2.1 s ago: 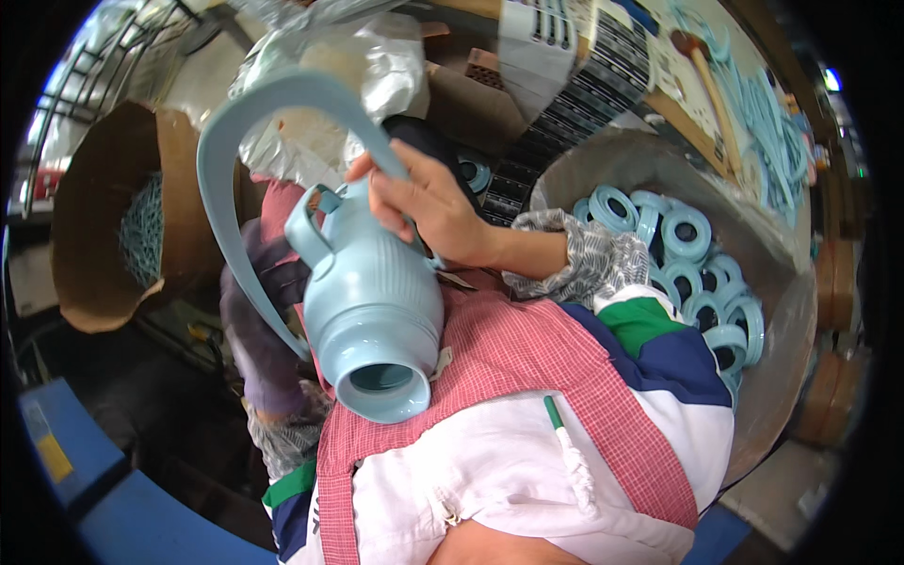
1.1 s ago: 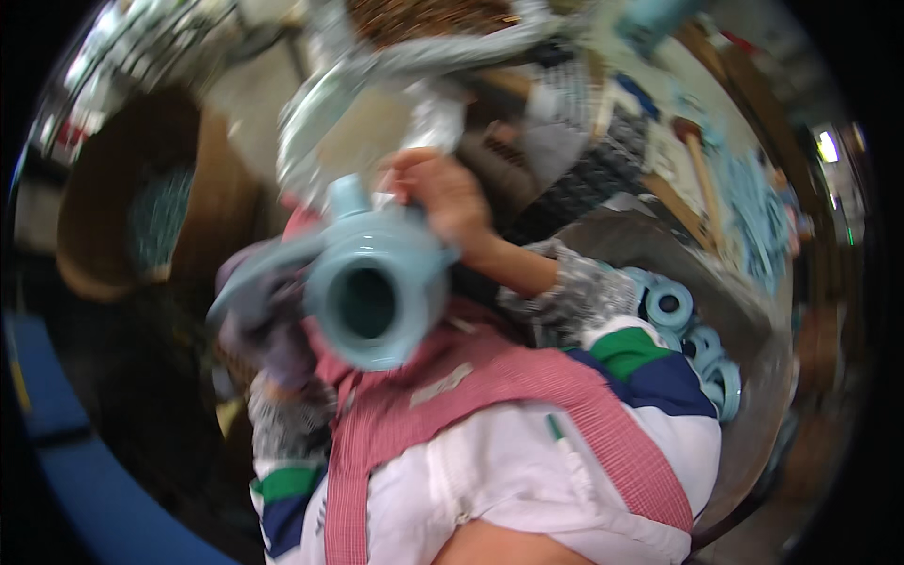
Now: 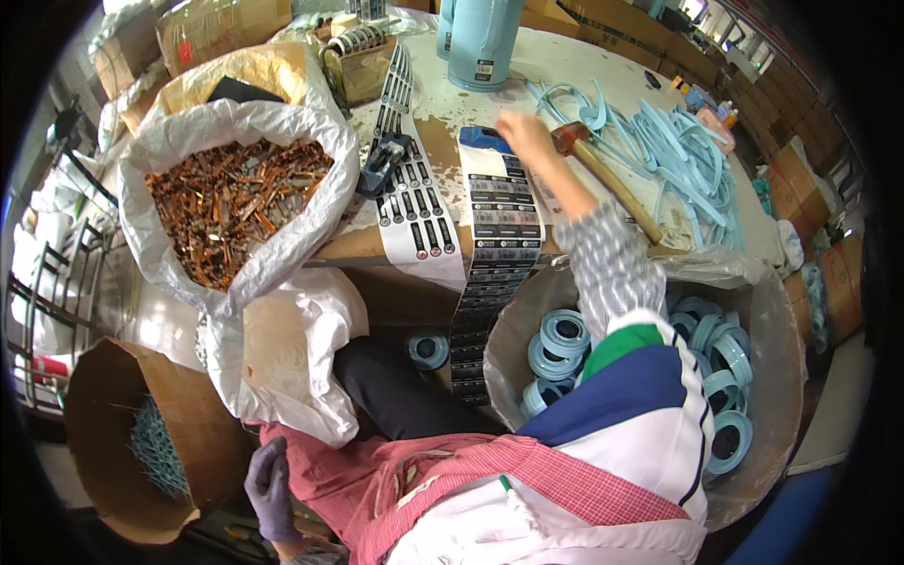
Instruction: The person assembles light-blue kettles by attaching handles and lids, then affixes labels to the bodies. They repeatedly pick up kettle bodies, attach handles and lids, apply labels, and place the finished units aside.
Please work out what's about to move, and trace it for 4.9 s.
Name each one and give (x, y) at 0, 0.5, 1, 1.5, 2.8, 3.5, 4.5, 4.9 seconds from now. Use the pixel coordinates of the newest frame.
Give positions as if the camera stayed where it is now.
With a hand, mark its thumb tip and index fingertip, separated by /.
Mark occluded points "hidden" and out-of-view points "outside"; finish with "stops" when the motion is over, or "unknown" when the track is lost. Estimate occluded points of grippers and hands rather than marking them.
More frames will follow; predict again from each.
light-blue kettle body: hidden outside outside outside (333, 553) (313, 489) (320, 468) (319, 481)
black label sticker: hidden hidden hidden hidden (373, 444) (366, 472) (392, 470) (398, 469)
left hand: (283, 460)/(280, 445) (305, 523)/(297, 514) outside outside (300, 442)/(262, 426) (376, 486)/(368, 481) (302, 465)/(282, 451) (227, 368)/(232, 370)
right hand: (500, 121)/(501, 120) (530, 129)/(527, 124) (528, 121)/(521, 114) (518, 138)/(521, 129) (380, 437)/(373, 422) (376, 468)/(363, 455) (386, 467)/(389, 461) (384, 459)/(403, 442)

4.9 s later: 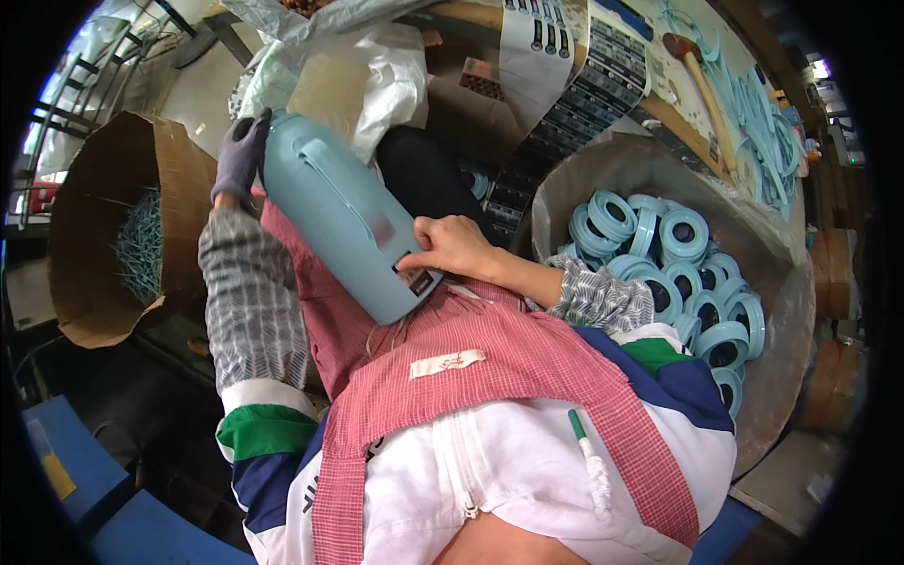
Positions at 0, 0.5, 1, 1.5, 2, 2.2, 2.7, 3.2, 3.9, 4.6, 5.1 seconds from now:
light-blue kettle body: (346, 215) (200, 317) (179, 312) (137, 197) (371, 129) (377, 136) (369, 167) (371, 271) (422, 258) (415, 275) (419, 281)
black label sticker: (414, 274) hidden hidden hidden hidden hidden hidden (454, 202) hidden hidden hidden
translucent sealing ring: hidden hidden (329, 122) (414, 80) (369, 55) hidden hidden hidden hidden hidden hidden
small copper-colored nameplate: hidden hidden hidden hidden hidden hidden hidden outside (341, 194) (344, 225) (349, 218)
left hand: (261, 117)/(263, 126) (108, 371)/(97, 354) (88, 341)/(69, 340) (122, 207)/(72, 204) (404, 128)/(328, 15) (408, 150)/(344, 33) (425, 177)/(411, 54) (223, 322)/(230, 299) (354, 209)/(339, 186) (346, 246)/(349, 230) (349, 225)/(355, 233)
right hand: (404, 255)/(430, 245) (336, 127)/(329, 124) (342, 129)/(340, 119) (418, 86)/(431, 105) (384, 76)/(356, 63) (395, 116)/(376, 112) (415, 160)/(399, 157) (331, 6)/(325, 3) (352, 182)/(347, 180) (363, 218)/(363, 208) (366, 222)/(364, 210)

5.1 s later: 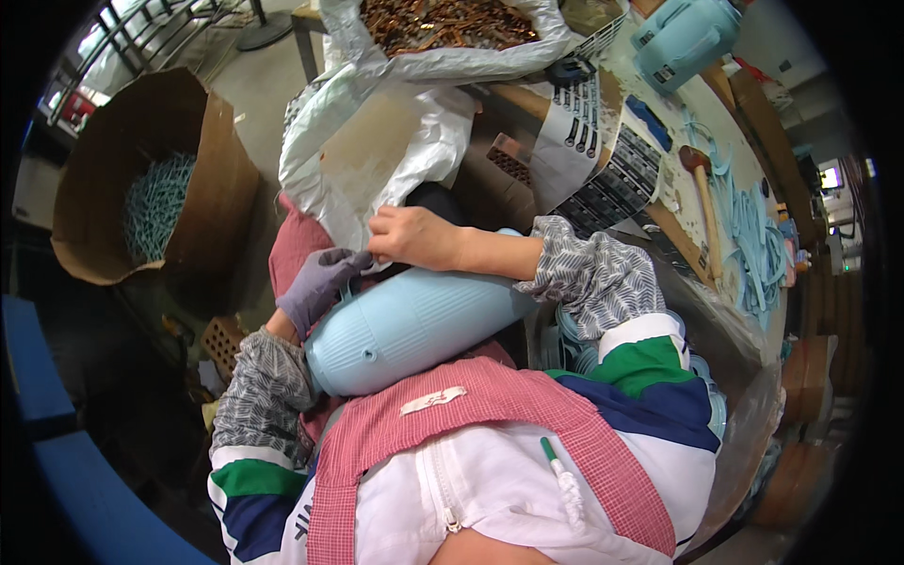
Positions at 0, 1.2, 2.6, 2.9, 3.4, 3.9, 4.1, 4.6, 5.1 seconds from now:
light-blue kettle body: (417, 325) (360, 315) (406, 266) (408, 250) (385, 236) (334, 182) (377, 220) (320, 280) (317, 276)
small copper-colored nameplate: (370, 251) (342, 347) (398, 179) (365, 164) hidden hidden hidden hidden hidden
light-blue round base lid: hidden hidden (635, 306) (626, 267) (527, 200) (520, 140) (516, 176) (414, 228) (389, 209)
left hand: (368, 257)/(370, 266) (351, 376)/(317, 333) (281, 182)/(298, 179) (264, 210)/(293, 212) (251, 247)/(276, 241) (192, 226)/(223, 212) (219, 237)/(249, 228) (220, 317)/(234, 313) (230, 318)/(246, 312)
right hand: (384, 259)/(386, 248) (362, 362)/(365, 347) (605, 303)/(629, 293) (613, 284)/(631, 267) (518, 259)/(530, 207) (504, 199)/(512, 156) (491, 227)/(501, 177) (412, 259)/(411, 220) (388, 256)/(389, 214)

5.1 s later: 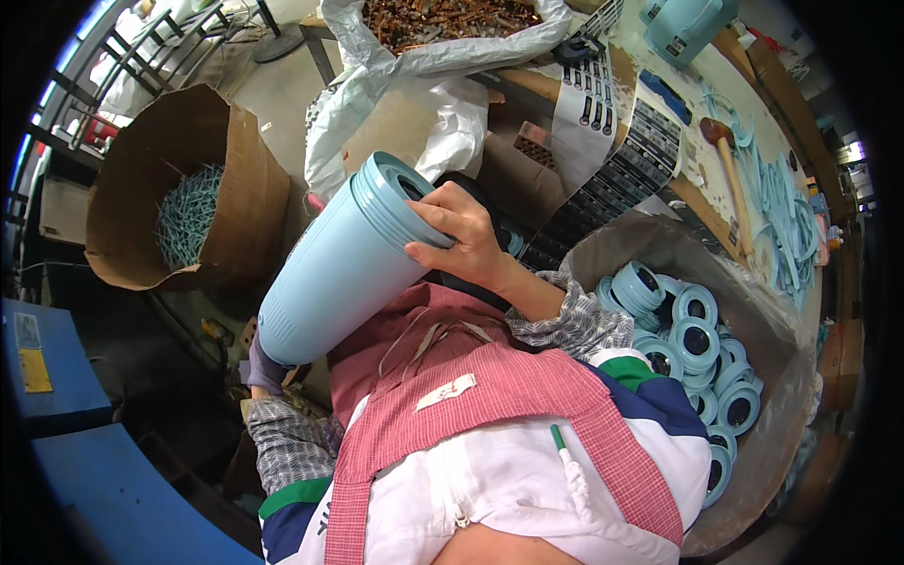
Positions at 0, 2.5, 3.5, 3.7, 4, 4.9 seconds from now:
light-blue kettle body: (346, 268) (332, 254) (468, 242) (481, 272) (513, 281) (468, 296)
small copper-colored nameplate: hidden hidden hidden (468, 190) (491, 194) (428, 211)
light-blue round base lid: (405, 198) (470, 240) hidden hidden hidden hidden
light-blue arched handle: hidden hidden hidden hidden (802, 193) (446, 105)
left hand: (265, 314)/(281, 308) (179, 263)/(178, 246) (373, 270)/(366, 254) (469, 347)/(477, 327) (443, 290)/(476, 235) (365, 234)/(371, 219)
right hand: (409, 243)/(405, 203) (757, 460)/(748, 440) (714, 143)/(716, 133) (734, 175)/(741, 169) (778, 186)/(776, 193) (493, 212)/(470, 205)

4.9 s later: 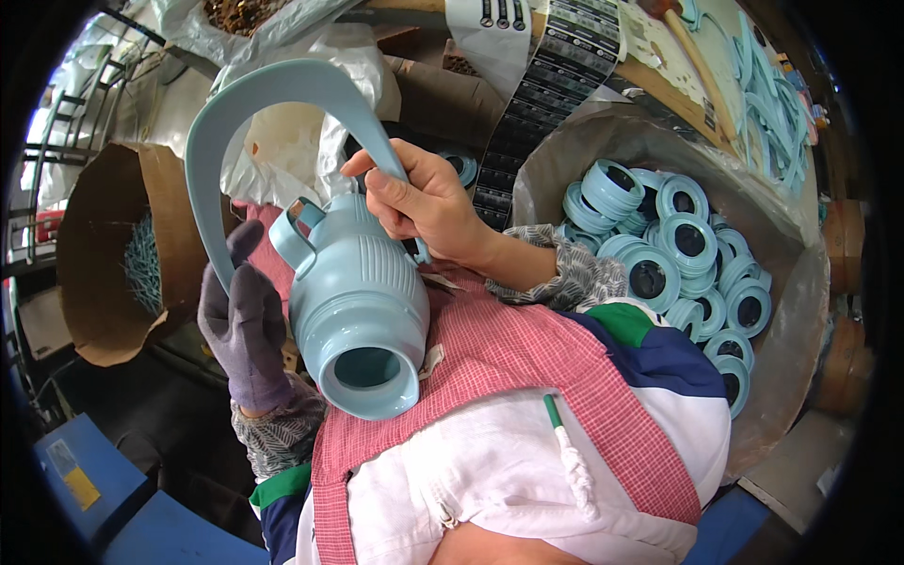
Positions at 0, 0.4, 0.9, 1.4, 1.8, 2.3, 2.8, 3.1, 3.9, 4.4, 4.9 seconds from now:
light-blue kettle body: (359, 299) (321, 336) (297, 346) (262, 389) (243, 366) hidden hidden outside stops
light-blue kettle body: hidden hidden hidden hidden hidden hidden hidden hidden (388, 464) (236, 381) (318, 220)
black label sticker: hidden hidden hidden hidden hidden hidden hidden hidden hidden (400, 99) (392, 221)
small copper-colored nameplate: (295, 210) (267, 236) (264, 247) (261, 258) hidden hidden hidden hidden hidden hidden hidden
light-blue arched handle: (275, 82) (201, 182) (227, 155) (226, 186) (69, 397) hidden hidden hidden hidden hidden hidden
left hand: (241, 266)/(253, 237) (253, 308)/(263, 311) (259, 299)/(275, 284) (285, 293)/(293, 268) (119, 369)/(112, 312) (254, 252)/(256, 227) (271, 229)/(272, 207) (275, 220)/(277, 202) (374, 425)/(370, 426) (290, 387)/(287, 389) (273, 234)/(237, 215)
right hand: (375, 177)/(352, 176) (295, 230)/(277, 233) (338, 205)/(321, 186) (365, 287)/(334, 254) (231, 223)/(211, 173) unknown

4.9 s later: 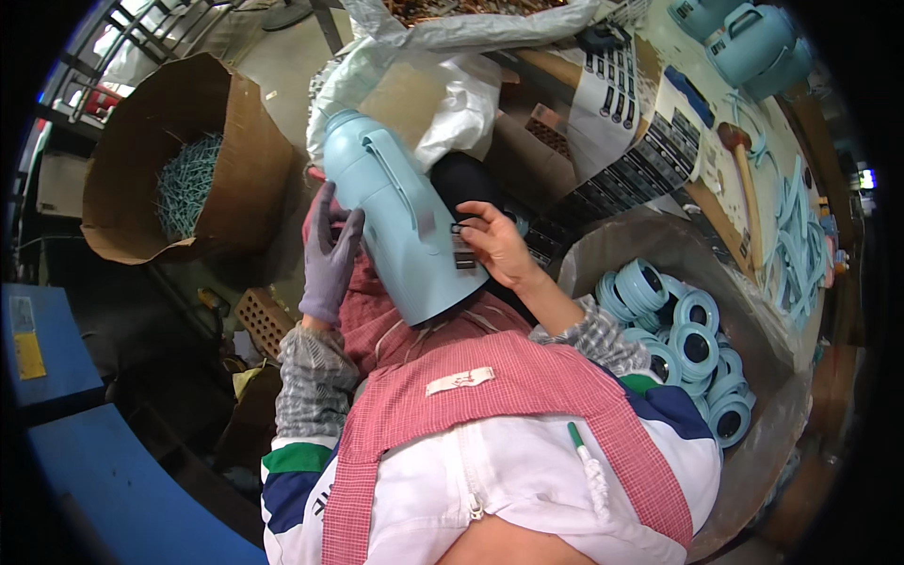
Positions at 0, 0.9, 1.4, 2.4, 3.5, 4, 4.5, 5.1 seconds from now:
light-blue kettle body: (403, 219) (394, 223) (315, 265) (81, 162) (436, 175) (427, 176) (375, 219) (370, 225)
black label sticker: (463, 247) (440, 285) hidden hidden hidden hidden hidden hidden
left hand: (357, 212)/(326, 179) (382, 216)/(368, 193) (207, 181)/(217, 168) unknown
right hand: (462, 232)/(458, 207) (420, 264)/(441, 221) (387, 316)/(378, 288) (434, 118)/(434, 129) (456, 160)/(445, 152) (577, 106)/(565, 91) (600, 87)/(600, 78) (604, 93)/(610, 89)

